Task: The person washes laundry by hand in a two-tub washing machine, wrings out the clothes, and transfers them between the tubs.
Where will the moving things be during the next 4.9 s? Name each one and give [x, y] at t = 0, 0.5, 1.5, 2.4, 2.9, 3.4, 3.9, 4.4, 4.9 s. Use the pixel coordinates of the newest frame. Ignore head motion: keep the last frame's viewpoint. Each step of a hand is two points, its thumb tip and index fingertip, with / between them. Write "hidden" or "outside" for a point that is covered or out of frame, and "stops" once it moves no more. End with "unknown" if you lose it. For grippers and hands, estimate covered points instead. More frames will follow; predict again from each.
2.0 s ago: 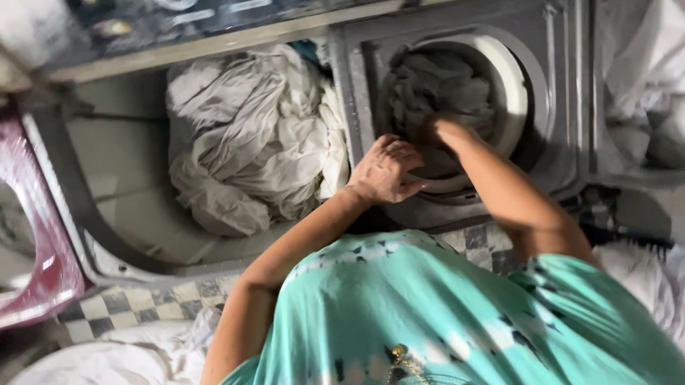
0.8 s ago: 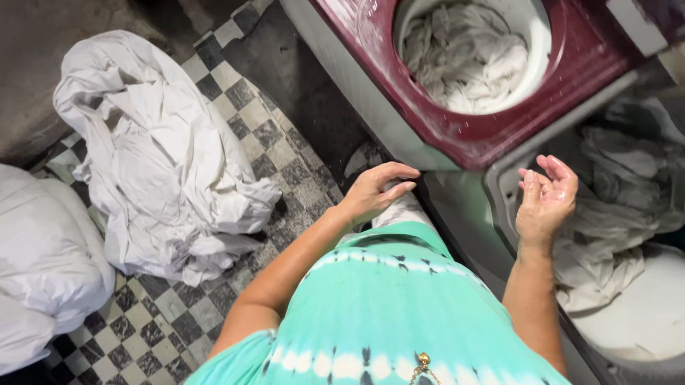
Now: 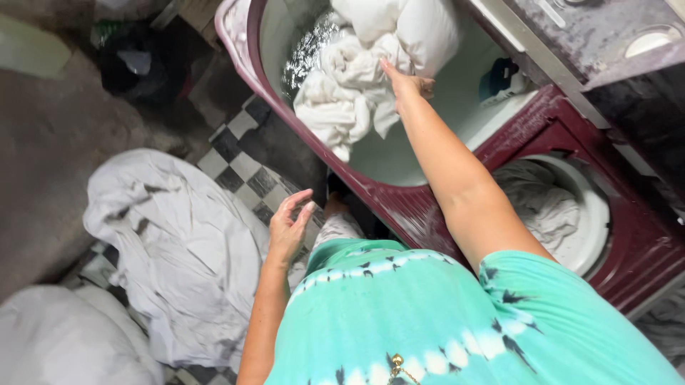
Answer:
wet white sheet: [369, 64] [399, 80] [521, 195] [460, 212] [467, 216] outside [536, 267] [445, 165] [468, 162]
left hand: [312, 206]/[309, 192] [289, 115]/[290, 100] [460, 198]/[467, 198] [395, 158]/[406, 109] [379, 191]/[386, 183] [468, 228]/[475, 225] [507, 312]/[551, 276] [446, 85]/[430, 51] [404, 135]/[391, 125]
right hand: [384, 63]/[431, 83] [419, 114]/[430, 105] [429, 166]/[437, 163] [546, 272]/[587, 296] [406, 179]/[426, 146] [547, 235]/[542, 228] [575, 316]/[573, 293] [548, 235]/[571, 235] [447, 141]/[483, 115]

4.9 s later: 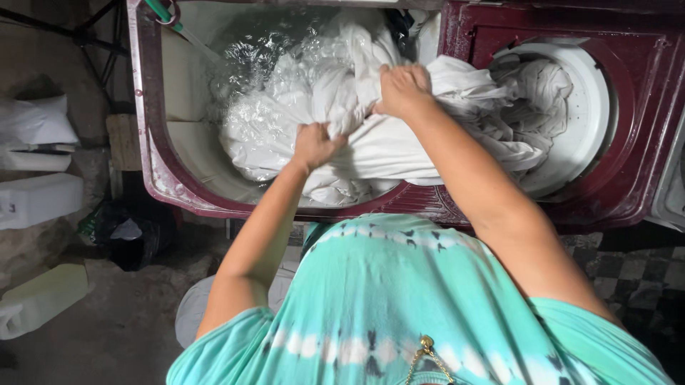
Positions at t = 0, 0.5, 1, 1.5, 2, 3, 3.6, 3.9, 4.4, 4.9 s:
wet white sheet: [369, 123] [366, 132] [446, 122] [402, 117] [397, 108] [437, 116] [427, 117] [408, 109] [425, 129] [438, 126]
left hand: [345, 137]/[332, 139] [380, 119]/[384, 105] [665, 226]/[639, 195] [539, 152]/[548, 135] [350, 159]/[345, 123] [516, 143]/[529, 118] [354, 137]/[372, 165] [341, 129]/[373, 125] [378, 135]/[378, 156] [406, 125]/[411, 149]
right hand: [378, 111]/[386, 67] [404, 123]/[416, 105] [619, 140]/[651, 131] [563, 150]/[595, 146] [328, 117]/[344, 77] [534, 105]/[543, 94] [397, 108]/[402, 75] [346, 120]/[353, 103] [418, 127]/[436, 110] [425, 99]/[427, 57]

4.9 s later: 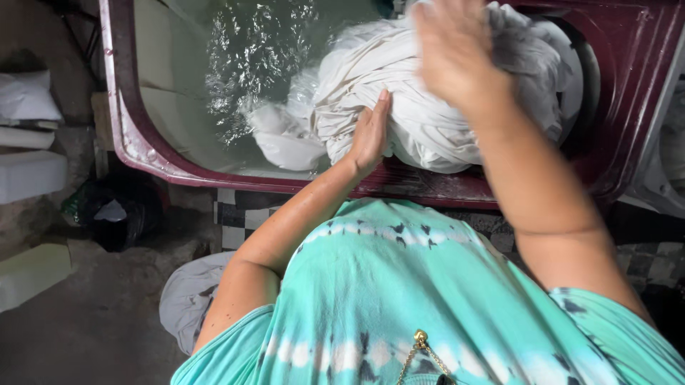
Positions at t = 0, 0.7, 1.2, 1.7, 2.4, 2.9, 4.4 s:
wet white sheet: [417, 96] [441, 80] [450, 91] [449, 96] [469, 119] [490, 102] [469, 86]
left hand: [383, 94]/[389, 121] [311, 76]/[356, 95] [321, 80]/[343, 78] [322, 87]/[326, 104] [373, 119]/[362, 93] [467, 93]/[450, 69] [336, 172]/[314, 100]
right hand: [404, 64]/[406, 14] [346, 81]/[377, 49] [355, 113]/[372, 96] [363, 105]/[372, 95] [435, 92]/[439, 78] [564, 94]/[585, 75] [373, 116]/[373, 105]

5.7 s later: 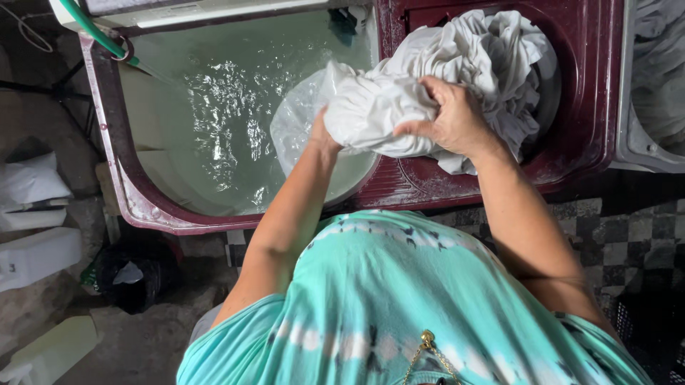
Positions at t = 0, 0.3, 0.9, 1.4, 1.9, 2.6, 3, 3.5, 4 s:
wet white sheet: [439, 91] [441, 94] [425, 96] [436, 89] [410, 94] [406, 104] [417, 92] [419, 96] [419, 102]
left hand: [334, 94]/[352, 92] [303, 84]/[325, 69] [281, 115]/[268, 86] [294, 111]/[297, 101] [262, 102]/[278, 87] [274, 120]/[263, 96] [293, 100]/[321, 111] [299, 108]/[319, 100] [305, 78]/[332, 78]
right hand: [397, 126]/[409, 85] [354, 123]/[360, 39] [326, 106]/[328, 71] [353, 90]/[371, 36] [313, 104]/[315, 62] [317, 148]/[319, 107] [329, 171]/[314, 119] [310, 128]/[317, 46] [319, 146]/[309, 53]

